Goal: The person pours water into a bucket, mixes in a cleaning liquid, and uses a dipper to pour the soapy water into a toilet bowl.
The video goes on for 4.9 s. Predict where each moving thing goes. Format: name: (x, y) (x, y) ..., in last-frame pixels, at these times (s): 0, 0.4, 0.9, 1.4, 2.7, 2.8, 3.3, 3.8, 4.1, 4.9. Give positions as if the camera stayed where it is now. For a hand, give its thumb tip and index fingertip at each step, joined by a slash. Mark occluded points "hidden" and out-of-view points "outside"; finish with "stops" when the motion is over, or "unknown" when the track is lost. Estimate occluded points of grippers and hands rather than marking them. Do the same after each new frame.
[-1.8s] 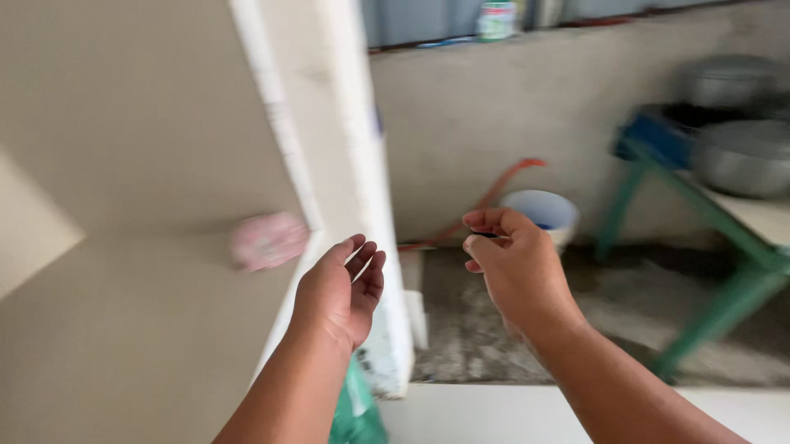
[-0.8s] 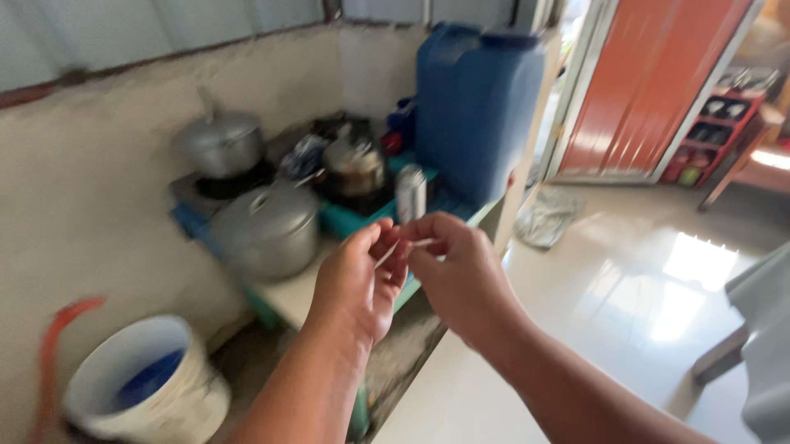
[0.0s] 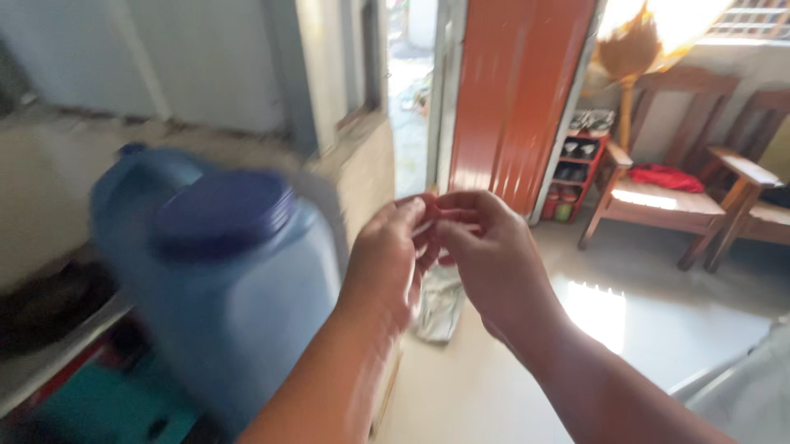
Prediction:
small thin stick: (422, 237) (471, 157) hidden hidden (309, 118) (297, 130) (256, 142) hidden hidden hidden
left hand: (413, 202)/(432, 196) (463, 137)/(472, 134) (442, 105)/(444, 103) (394, 88)/(396, 88) (304, 112)/(302, 113) (292, 125)/(289, 126) (251, 135)/(245, 138) (258, 132)/(250, 137) (245, 135)/(240, 140) (162, 124)/(159, 126)
right hand: (440, 225)/(437, 206) (483, 141)/(479, 135) (455, 103)/(450, 103) (399, 82)/(395, 86) (327, 88)/(323, 92) (316, 92)/(311, 96) (267, 107)/(263, 111) (233, 99)/(233, 105) (223, 100)/(223, 106) (174, 107)/(173, 112)

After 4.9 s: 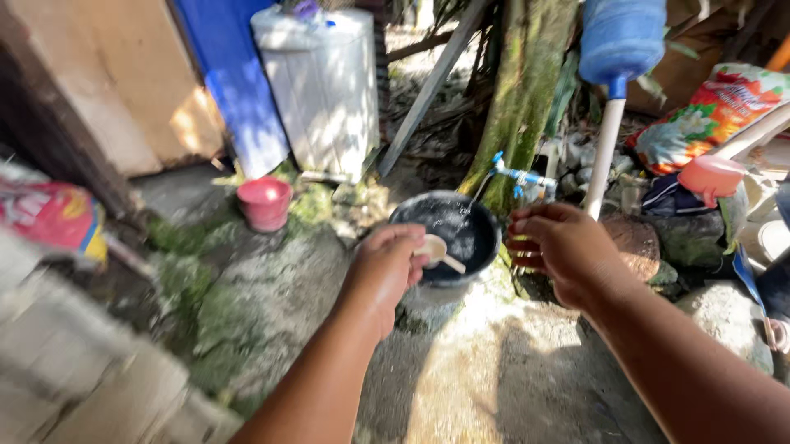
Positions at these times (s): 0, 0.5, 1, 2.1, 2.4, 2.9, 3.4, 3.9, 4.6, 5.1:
plywood door: (123, 80) (123, 80) (123, 80) (123, 80) (123, 80) (123, 80) (123, 80) (123, 80) (123, 80) (129, 60)
left hand: (417, 239)/(422, 234) (452, 154)/(456, 153) (457, 142)/(455, 143) (475, 143)/(474, 147) (475, 145)/(474, 148) (473, 141)/(472, 145) (458, 145)/(458, 148) (355, 135)/(356, 138) (173, 113)/(174, 115) (121, 67)/(105, 70)
right hand: (523, 217)/(513, 223) (511, 153)/(509, 157) (495, 150)/(494, 145) (488, 164)/(490, 167) (491, 165)/(499, 170) (496, 163)/(490, 158) (491, 165)/(494, 164) (375, 141)/(376, 137) (221, 104)/(220, 98) (146, 57)/(131, 42)

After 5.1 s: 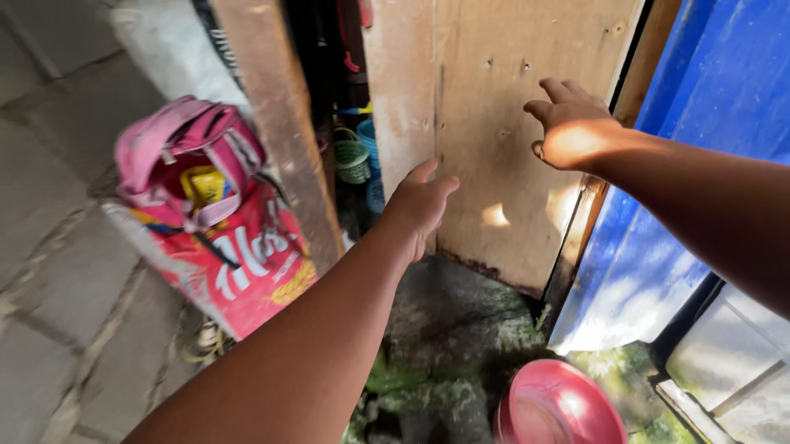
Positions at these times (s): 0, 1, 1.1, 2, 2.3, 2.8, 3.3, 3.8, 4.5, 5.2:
red plastic bucket: (559, 407) (559, 407) (559, 407) (552, 421) (573, 422) (608, 407) (597, 404) stops
plywood door: (500, 136) (550, 122) (559, 131) (559, 131) (559, 131) (559, 131) (559, 131) (559, 131) hidden hidden
left hand: (456, 182)/(432, 164) (478, 178)/(462, 176) (482, 205)/(467, 203) (522, 432)/(510, 431) (524, 423)/(520, 411) (566, 408)/(543, 386) outside outside outside outside
right hand: (538, 144)/(530, 103) (529, 159)/(529, 141) (540, 192)/(541, 176) outside outside outside outside outside outside outside

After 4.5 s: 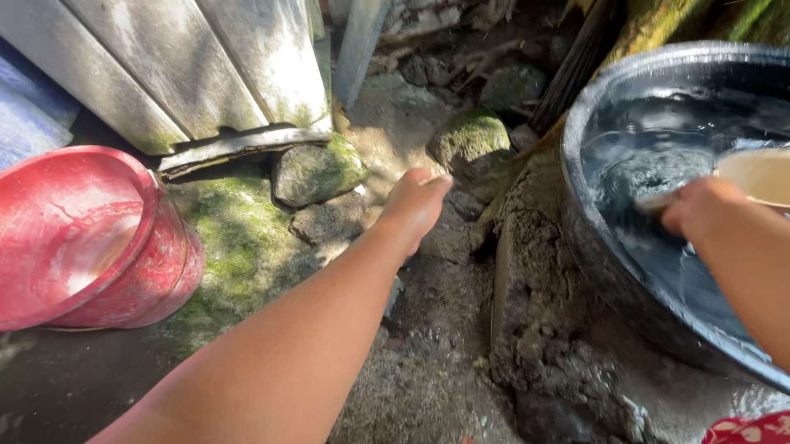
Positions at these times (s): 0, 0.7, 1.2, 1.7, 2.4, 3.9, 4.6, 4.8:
cream plastic dipper: (753, 179) (640, 72) (256, 108) (65, 168) (193, 45) (709, 125) (209, 109) (9, 168)
left hand: (451, 174)/(429, 167) (325, 128)/(330, 141) (184, 203)/(162, 194) (139, 268)/(138, 247) (166, 230)/(141, 194) (414, 159)/(399, 148) (186, 140)/(180, 137) (114, 185)/(104, 183)
right hand: (691, 188)/(698, 194) (632, 101)/(629, 104) (296, 111)/(295, 122) (136, 215)/(138, 219) (276, 126)/(276, 116) (755, 135)/(743, 148) (300, 96)/(302, 110) (132, 162)/(156, 176)

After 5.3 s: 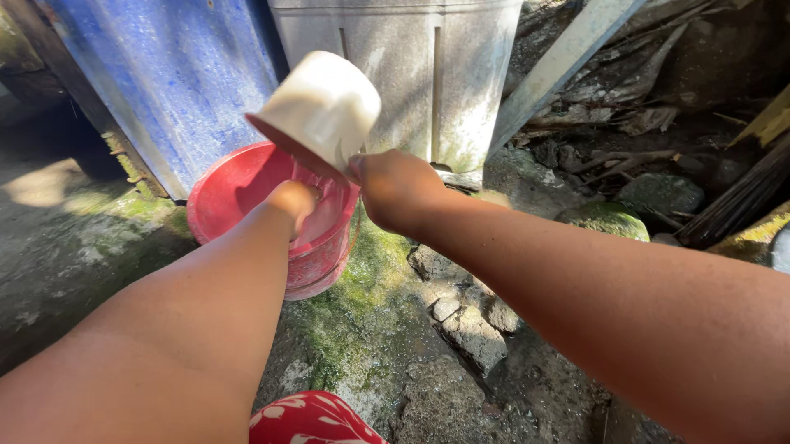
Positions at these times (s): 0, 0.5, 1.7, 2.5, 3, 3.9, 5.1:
cream plastic dipper: (318, 113) outside outside (367, 137) (387, 93) outside (399, 166)
left hand: (319, 213)/(310, 215) (473, 197)/(467, 207) (592, 172)/(581, 198) (301, 187)/(294, 195) (348, 186)/(345, 185) (643, 262)/(627, 261) (318, 205)/(324, 192)
right hand: (367, 180)/(360, 181) (789, 231)/outside outside (375, 173)/(386, 181) (424, 185)/(403, 169) outside (437, 182)/(435, 193)

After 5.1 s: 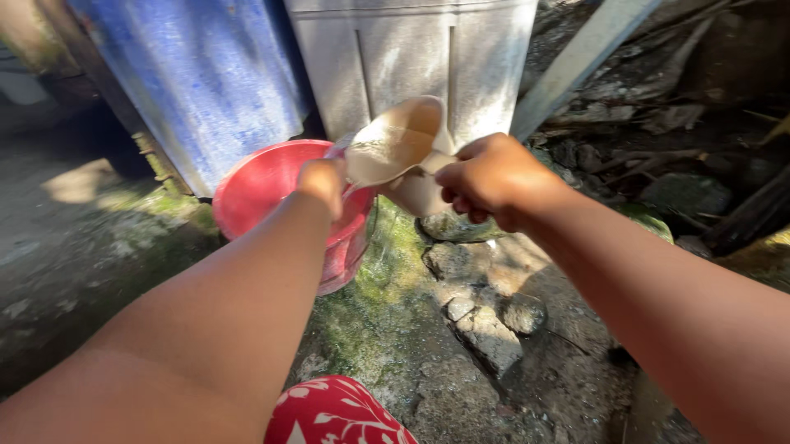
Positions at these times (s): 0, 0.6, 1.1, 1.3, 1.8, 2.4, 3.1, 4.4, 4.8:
cream plastic dipper: (397, 153) (320, 100) outside outside outside hidden hidden hidden hidden
white bleach bottle: hidden hidden hidden hidden hidden outside outside (50, 104) (239, 193)
left hand: (330, 200)/(336, 188) (321, 207)/(324, 202) (509, 185)/(505, 183) (589, 229)/(585, 221) (505, 169)/(479, 167) outside unknown
right hand: (442, 175)/(440, 186) (392, 175)/(376, 160) (770, 215)/(774, 204) outside (567, 167)/(596, 166) outside outside outside (188, 54)/(168, 113)

